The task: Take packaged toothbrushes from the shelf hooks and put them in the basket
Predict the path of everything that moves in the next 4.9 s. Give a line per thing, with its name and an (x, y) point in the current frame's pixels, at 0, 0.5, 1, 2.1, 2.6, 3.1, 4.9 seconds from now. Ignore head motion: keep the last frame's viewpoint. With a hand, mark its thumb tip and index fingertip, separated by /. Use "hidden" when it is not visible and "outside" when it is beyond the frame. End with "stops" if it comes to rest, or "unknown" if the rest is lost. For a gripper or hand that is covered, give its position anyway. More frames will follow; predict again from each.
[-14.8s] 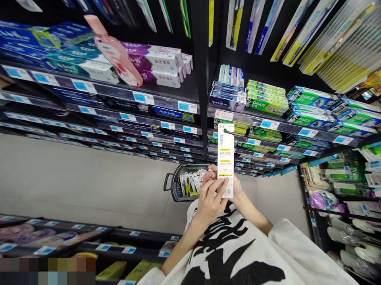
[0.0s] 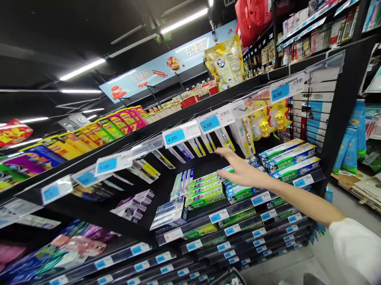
right hand: (219, 172)/(215, 152) outside unknown

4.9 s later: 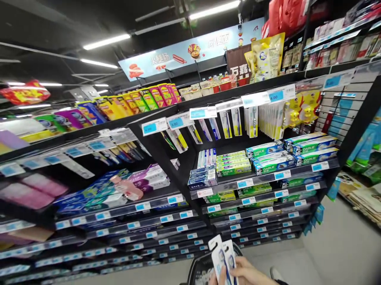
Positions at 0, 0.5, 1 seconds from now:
white and yellow toothbrush pack: hidden (262, 244) (248, 218)
white and yellow toothbrush pack: (231, 265) (268, 234) (272, 229)
right hand: (231, 272)/(225, 264) (259, 225)/(256, 222) (263, 222)/(258, 219)

